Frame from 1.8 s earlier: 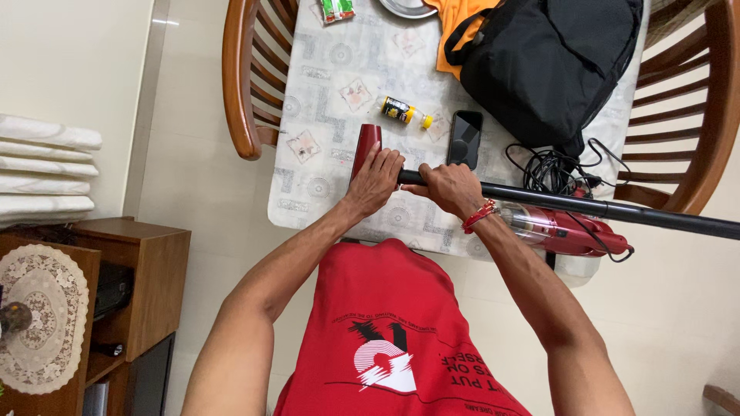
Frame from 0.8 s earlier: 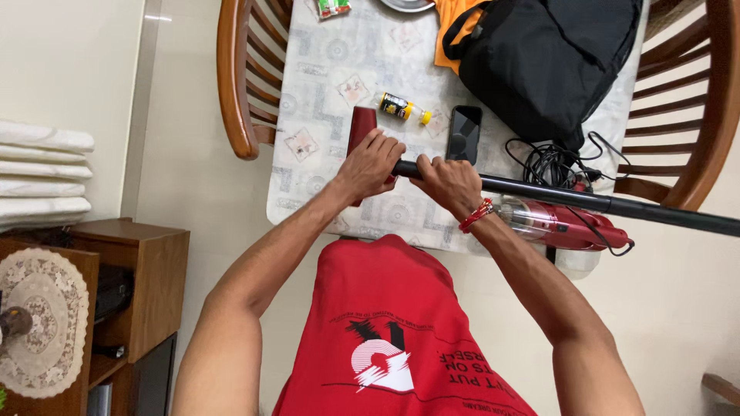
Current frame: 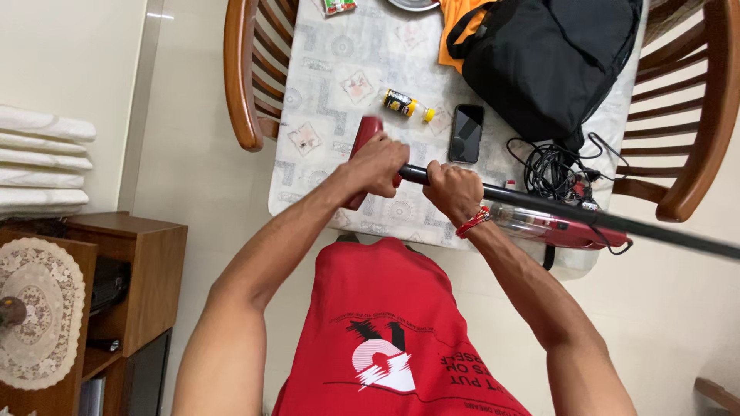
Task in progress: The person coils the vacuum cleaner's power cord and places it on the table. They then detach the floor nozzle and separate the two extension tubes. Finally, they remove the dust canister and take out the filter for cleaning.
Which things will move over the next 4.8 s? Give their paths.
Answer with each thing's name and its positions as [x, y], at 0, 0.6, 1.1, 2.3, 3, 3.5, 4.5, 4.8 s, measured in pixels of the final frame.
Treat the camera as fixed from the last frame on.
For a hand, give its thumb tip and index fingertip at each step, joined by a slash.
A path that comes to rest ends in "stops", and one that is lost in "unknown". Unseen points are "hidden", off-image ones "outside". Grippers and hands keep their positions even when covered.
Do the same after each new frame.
red vacuum floor nozzle: [365, 162] [366, 165] [315, 161] [295, 165] [301, 161] [309, 154] stops
black extension tube: [499, 194] [495, 195] [494, 185] [399, 189] [394, 189] [391, 177] [399, 194] [400, 196]
black extension tube: [682, 239] [678, 233] [677, 186] [540, 177] [533, 165] [533, 149] [567, 163] [595, 162]
left hand: [390, 185]/[397, 162] [391, 183]/[400, 161] [344, 176]/[347, 151] [317, 192]/[323, 154] [326, 185]/[324, 151] [374, 200]/[377, 170] [457, 191]/[473, 170] [473, 195]/[468, 172]
right hand: [432, 173]/[440, 180] [423, 184]/[436, 186] [407, 190]/[431, 188] [328, 205]/[344, 186] [338, 208]/[349, 187] [426, 195]/[444, 179] [501, 186]/[508, 160] [507, 189]/[516, 166]

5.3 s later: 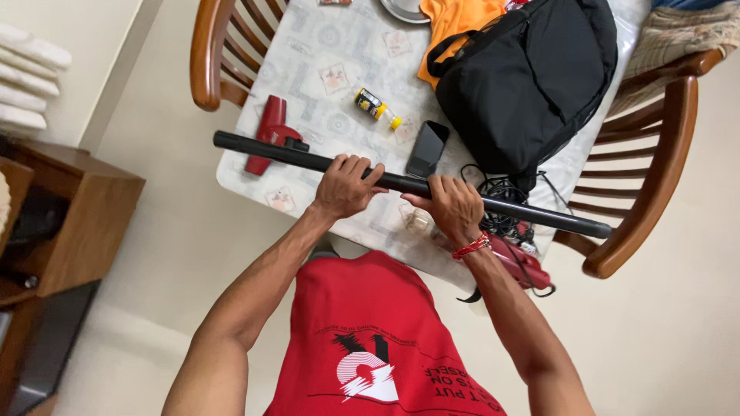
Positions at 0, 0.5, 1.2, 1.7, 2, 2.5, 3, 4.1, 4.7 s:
black extension tube: [309, 161] [164, 162] [98, 175] [174, 137] [276, 134] [313, 167] [311, 129] [296, 75] [294, 98]
black extension tube: [509, 209] [352, 196] [308, 193] [383, 159] [371, 167] [344, 162] [334, 142] [324, 92] [319, 112]
small bottle with yellow cap: [376, 107] [376, 107] [376, 107] [376, 107] [376, 107] [376, 107] [375, 91] [326, 8] [326, 8]
left hand: [386, 190]/[380, 167] [337, 194]/[320, 194] [317, 195]/[294, 204] [297, 121]/[290, 135] [303, 78]/[315, 94] [342, 145]/[350, 150] [353, 146]/[348, 133] [339, 173]/[344, 139] [336, 184]/[340, 150]
right hand: [403, 196]/[437, 188] [354, 200]/[389, 202] [337, 207]/[368, 198] [419, 118]/[424, 149] [447, 92]/[422, 107] [382, 159]/[376, 156] [372, 160]/[379, 159] [351, 170]/[370, 142] [342, 194]/[359, 162]

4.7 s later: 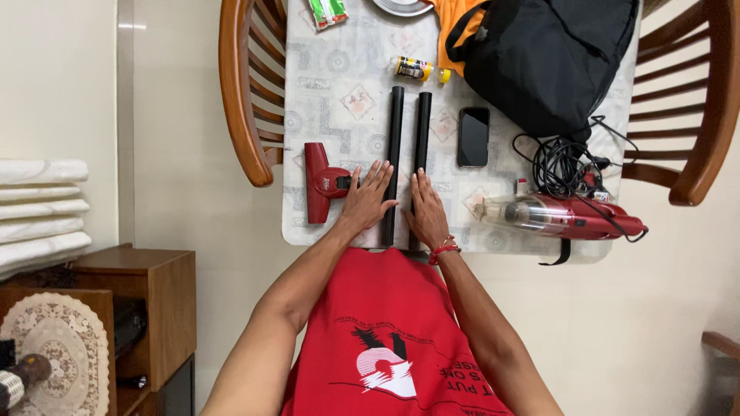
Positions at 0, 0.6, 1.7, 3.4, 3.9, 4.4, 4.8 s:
red vacuum floor nozzle: [321, 183] [317, 181] [305, 171] stops
black extension tube: [393, 165] [395, 166] [373, 164] stops
black extension tube: [420, 169] [420, 169] [393, 163] stops
left hand: [398, 203]/[390, 168] [351, 203]/[339, 159] [390, 223]/[392, 175] unknown
right hand: [406, 210]/[415, 175] [382, 208]/[397, 176] [407, 201]/[425, 178] outside outside outside [529, 207]/[549, 192]

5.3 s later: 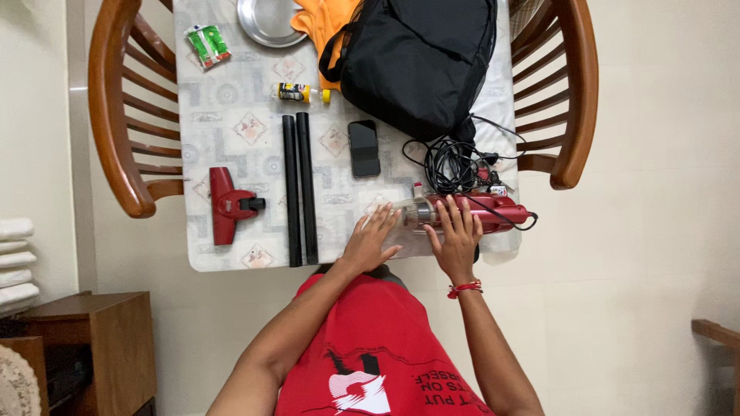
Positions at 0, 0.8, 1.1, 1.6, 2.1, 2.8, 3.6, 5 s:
red vacuum cleaner body: [486, 214] [501, 219] [513, 215] [511, 217] [517, 222] [520, 215] stops
clear plastic dust canister: [405, 216] [428, 221] [435, 216] [440, 219] [424, 223] [408, 216] [409, 225] [445, 213]
black and beige vacuum filter: [416, 215] hidden hidden hidden hidden [414, 217] [412, 226] [483, 206]
left hand: [400, 249]/[397, 210] [451, 238]/[452, 196] [464, 229]/[461, 189] [465, 231]/[462, 192] [447, 232]/[439, 195] [403, 235]/[397, 194] [407, 248]/[393, 207] [426, 239]/[420, 196]
right hand: [426, 227]/[440, 203] [473, 220]/[475, 205] [477, 212]/[475, 201] [467, 211]/[482, 201] [476, 215]/[484, 203] [440, 223]/[447, 197] [444, 201]/[424, 203] [499, 202]/[483, 194]

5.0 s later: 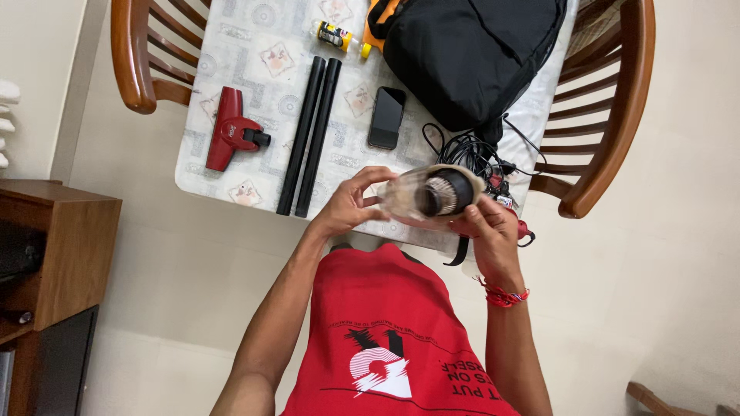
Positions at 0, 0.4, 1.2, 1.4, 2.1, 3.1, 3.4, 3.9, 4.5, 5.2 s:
clear plastic dust canister: [414, 198] [414, 197] [382, 192] [377, 190] [386, 188] stops
black and beige vacuum filter: [446, 192] [444, 191] [436, 188] [436, 188] [426, 191] [415, 183] [425, 184] [412, 185] [410, 178] [406, 178]
left hand: [390, 222]/[398, 176] [402, 227]/[410, 172] [385, 215]/[375, 167] [385, 211]/[369, 167] [376, 213]/[379, 163] [404, 189]/[403, 186] [388, 183]/[387, 179] [403, 184]/[397, 172] [384, 172]/[382, 170] [399, 186]/[398, 165]
right hand: [472, 206]/[460, 193] [470, 195]/[458, 186] [462, 193]/[452, 179] [462, 194]/[452, 180] [443, 199]/[436, 185] [422, 198]/[420, 179] [437, 195]/[434, 179] [424, 200]/[422, 180] [424, 194]/[422, 176] [410, 196]/[410, 182]

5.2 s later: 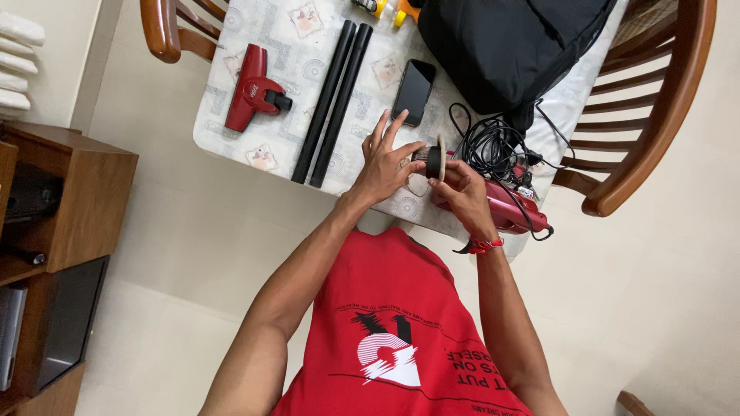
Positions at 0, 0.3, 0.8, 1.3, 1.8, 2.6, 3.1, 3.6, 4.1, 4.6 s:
left hand: [423, 170]/[424, 149] [425, 172]/[425, 155] [422, 165]/[420, 162] [418, 170]/[420, 154] [421, 165]/[418, 162] [430, 182]/[425, 157] [425, 167]/[422, 164] [426, 172]/[427, 161] [416, 167]/[416, 165] [422, 167]/[419, 163]
right hand: [433, 181]/[435, 166] [439, 182]/[440, 169] [439, 184]/[441, 170] [450, 171]/[453, 162] [450, 170]/[451, 162] [439, 178]/[447, 175] [438, 180]/[443, 170] [441, 184]/[447, 175] stops

